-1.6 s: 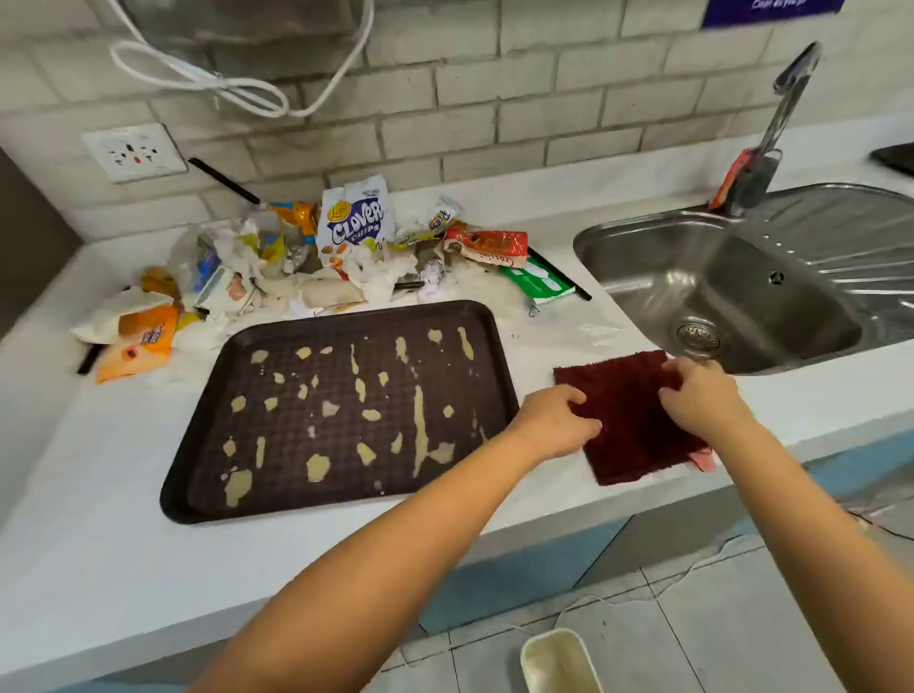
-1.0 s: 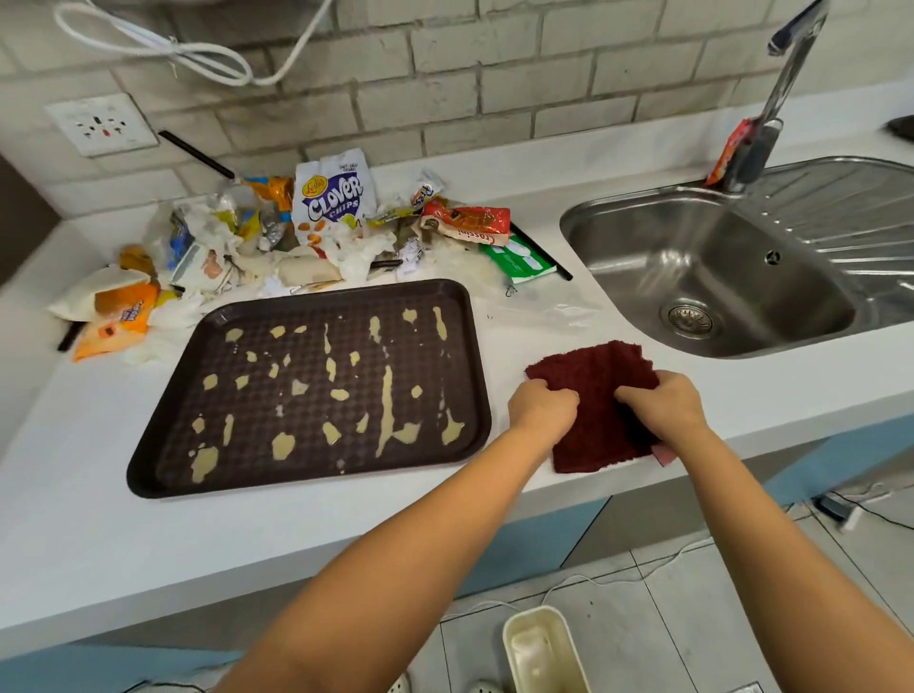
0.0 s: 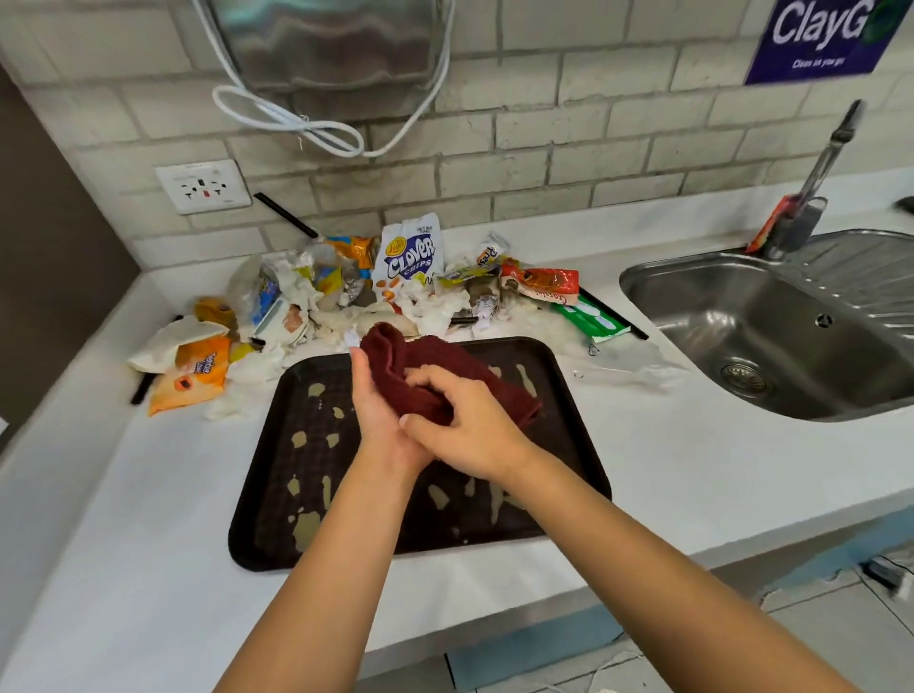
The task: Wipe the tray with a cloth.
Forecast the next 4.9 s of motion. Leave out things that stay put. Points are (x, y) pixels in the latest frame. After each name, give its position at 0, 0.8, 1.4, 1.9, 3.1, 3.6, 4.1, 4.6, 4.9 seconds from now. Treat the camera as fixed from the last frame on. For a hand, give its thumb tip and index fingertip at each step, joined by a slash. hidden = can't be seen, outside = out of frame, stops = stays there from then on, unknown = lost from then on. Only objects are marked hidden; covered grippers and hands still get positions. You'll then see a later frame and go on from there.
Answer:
dark red cloth: (436, 374) (431, 353) (475, 385) (449, 393) (491, 438) (471, 443) (498, 463) (484, 458) (492, 462)
dark brown plastic tray: (418, 447) (415, 458) (410, 464) (415, 457) (413, 451) stops
left hand: (361, 344)/(429, 354) (433, 304)/(423, 313) (529, 373)/(505, 350) (482, 373)/(474, 350) (542, 420)/(560, 402) (509, 417)/(527, 404) (541, 479)/(570, 483) (539, 452)/(568, 446) (558, 505)/(566, 501)
right hand: (402, 419)/(392, 387) (575, 399)/(571, 399) (575, 396)/(561, 395) (573, 398)/(563, 387) stops

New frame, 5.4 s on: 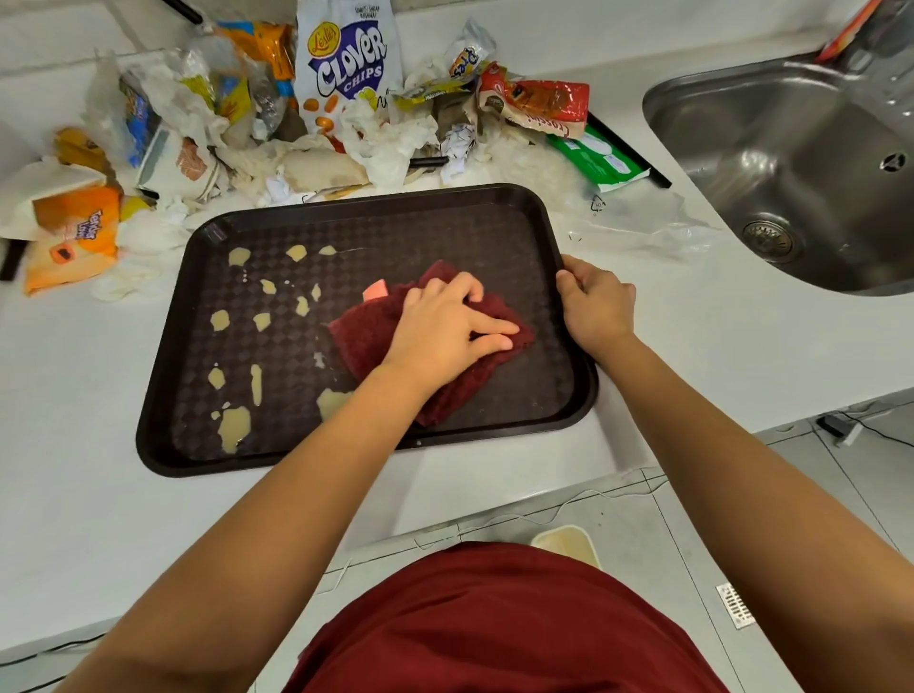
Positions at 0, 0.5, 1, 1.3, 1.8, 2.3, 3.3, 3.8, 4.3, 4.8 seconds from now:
dark red cloth: (428, 343) (443, 361) (445, 314) (445, 279) (433, 326) (407, 337) (425, 310) (420, 286) (397, 255) (315, 281)
dark brown plastic tray: (370, 324) (370, 325) (371, 329) (370, 331) (374, 333) (391, 327) (384, 317) (380, 305) (380, 320) (373, 320)
left hand: (513, 336)/(518, 324) (508, 407)/(516, 398) (519, 282)/(522, 273) (503, 231)/(502, 222) (472, 280)/(459, 253) (204, 293)/(182, 278) (153, 327)/(155, 303) (144, 285)/(133, 268) (156, 282)/(151, 255) (152, 282)/(145, 254)
right hand: (569, 263)/(554, 251) (569, 264)/(551, 251) (567, 265)/(552, 249) (568, 266)/(555, 254) (566, 268)/(560, 260) (377, 298)/(383, 245) (390, 279)/(386, 279) (364, 272)/(396, 221) (363, 229)/(369, 182) (275, 287)/(238, 251)

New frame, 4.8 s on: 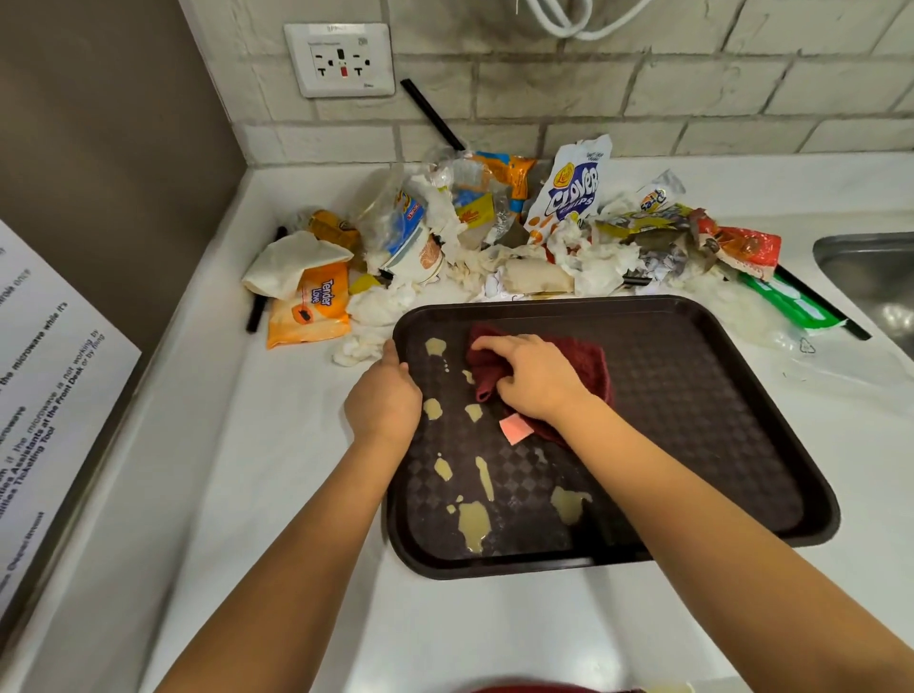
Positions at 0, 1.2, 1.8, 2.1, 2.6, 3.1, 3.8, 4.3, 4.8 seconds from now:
dark red cloth: (543, 380) (606, 393) (580, 399) (576, 387) (503, 373) (513, 364) (527, 367) (494, 372) (566, 378)
left hand: (394, 357)/(383, 330) (394, 356)/(386, 329) (393, 356)/(385, 332) (395, 357)/(385, 330) (390, 355)/(385, 330) (387, 355)/(383, 329) (387, 355)/(384, 330) (386, 355)/(384, 329) (390, 363)/(389, 349)
right hand: (504, 380)/(471, 341) (547, 379)/(545, 337) (542, 408)/(510, 382) (518, 374)/(507, 338) (462, 383)/(428, 356) (455, 362)/(436, 326) (474, 360)/(454, 331) (458, 385)/(409, 381) (513, 374)/(487, 345)

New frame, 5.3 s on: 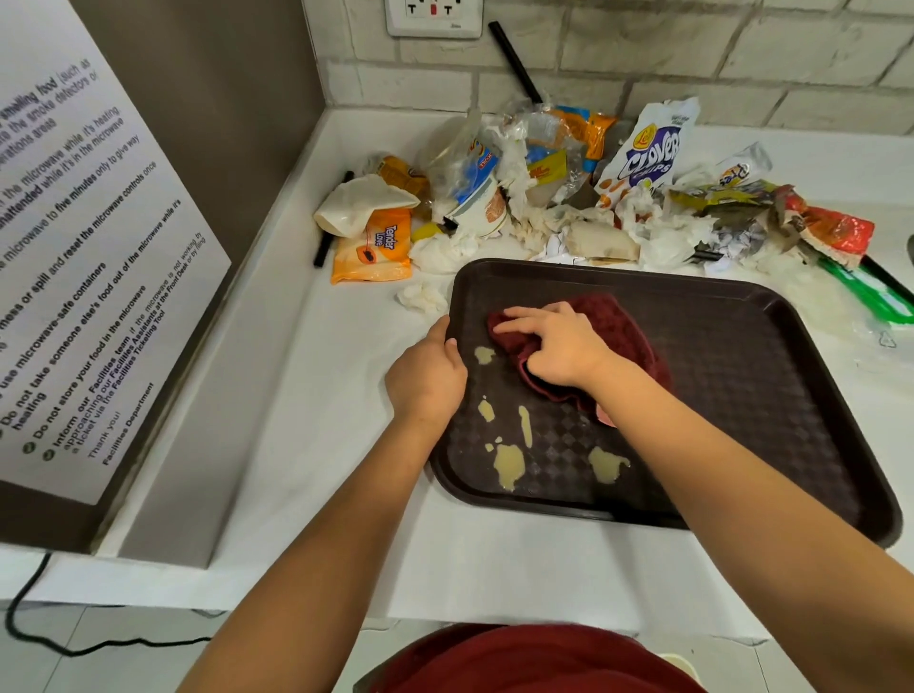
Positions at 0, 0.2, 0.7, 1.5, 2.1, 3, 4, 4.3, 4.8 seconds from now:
dark red cloth: (583, 354) (568, 361) (608, 358) (656, 355) (590, 368) (646, 388) (632, 411) (574, 391) (612, 435)
left hand: (447, 330)/(441, 306) (445, 330)/(439, 307) (446, 330)/(440, 307) (446, 329)/(440, 309) (441, 373)/(431, 344) (437, 381)/(434, 357) stops
right hand: (529, 353)/(486, 328) (539, 378)/(483, 366) (556, 346)/(518, 318) (592, 324)/(590, 296) (523, 355)/(495, 334) (590, 374)/(551, 356) (565, 392)/(544, 360) (506, 373)/(485, 348) (571, 461)/(529, 467)

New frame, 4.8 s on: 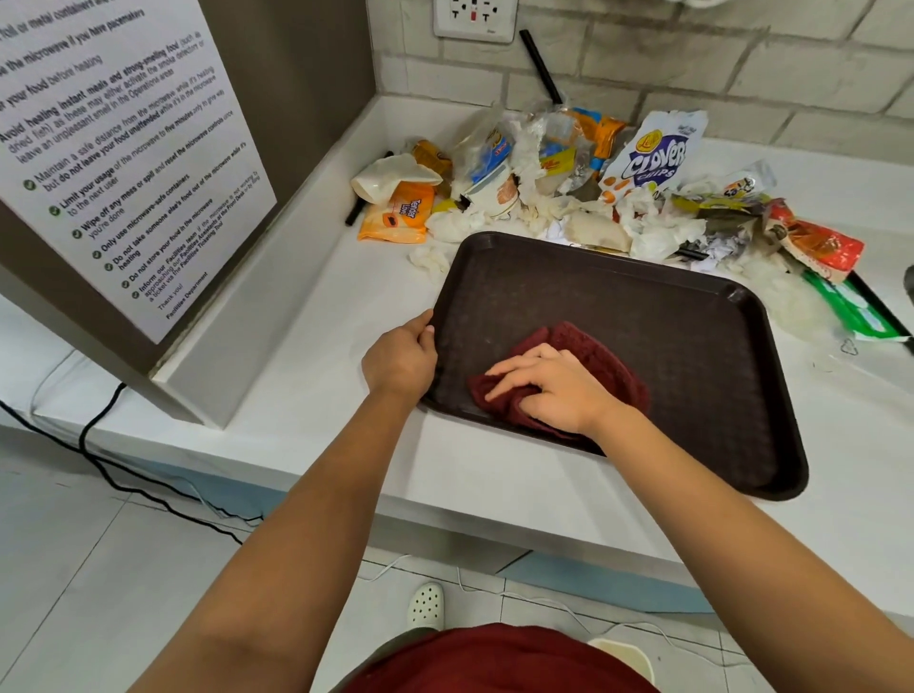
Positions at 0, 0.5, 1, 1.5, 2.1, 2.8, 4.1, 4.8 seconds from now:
dark red cloth: (563, 380) (666, 402) (699, 423) (596, 412) (590, 392) (670, 422) (526, 380) (639, 354)
dark brown plastic tray: (610, 353) (606, 350) (601, 348) (609, 352) (611, 354) (605, 348) (611, 360) (599, 335)
left hand: (423, 319)/(423, 305) (421, 334)/(419, 310) (422, 336)/(419, 316) (424, 335)/(422, 317) (421, 337)/(418, 318) (419, 337)/(418, 318) (406, 340)/(415, 325) (408, 331)/(411, 320)
right hand: (525, 398)/(489, 397) (614, 395)/(584, 383) (683, 426)/(628, 423) (521, 410)/(499, 391) (535, 415)/(509, 425) (605, 424)/(572, 418) (450, 390)/(431, 389) (586, 320)/(577, 315)

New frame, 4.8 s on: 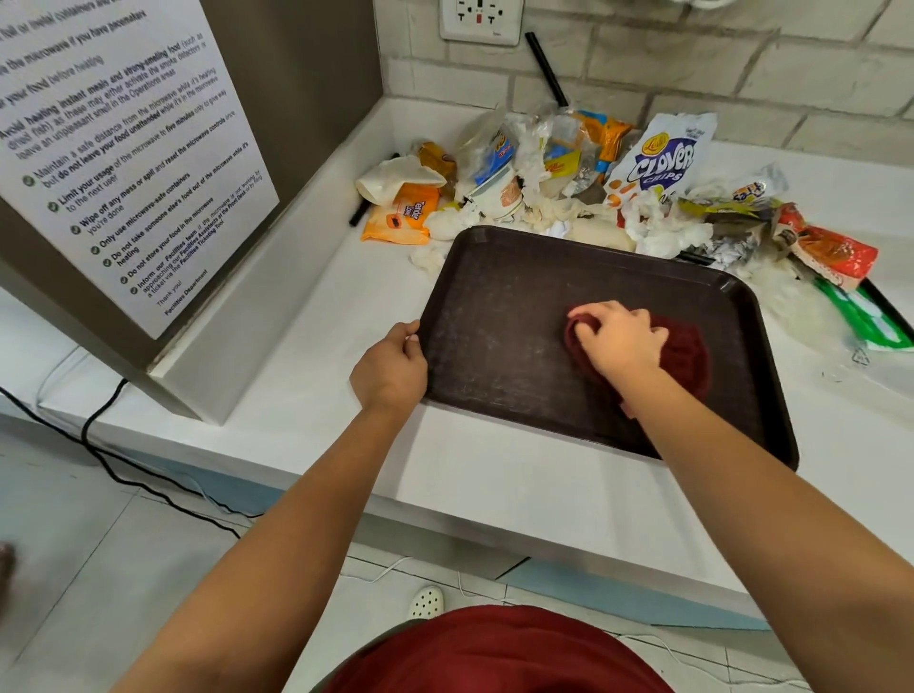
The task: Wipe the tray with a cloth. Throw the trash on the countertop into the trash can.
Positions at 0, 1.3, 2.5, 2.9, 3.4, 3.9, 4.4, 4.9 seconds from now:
dark red cloth: (640, 359) (554, 321) (877, 435) outside outside outside outside outside
dark brown plastic tray: (600, 339) (595, 348) (595, 348) (595, 348) (595, 348) (595, 348) (603, 353) (604, 360)
left hand: (406, 331)/(410, 321) (544, 321)/(570, 312) (785, 401)/(776, 366) (892, 494)/(912, 404) (842, 499)/(846, 483) (813, 439)/(809, 400) (435, 326)/(420, 296) (434, 332)/(429, 306)
right hand: (587, 324)/(579, 318) (590, 301)/(593, 248) (889, 415)/(884, 408) outside outside outside/(913, 441) (765, 403)/(785, 372) (784, 397)/(794, 397)

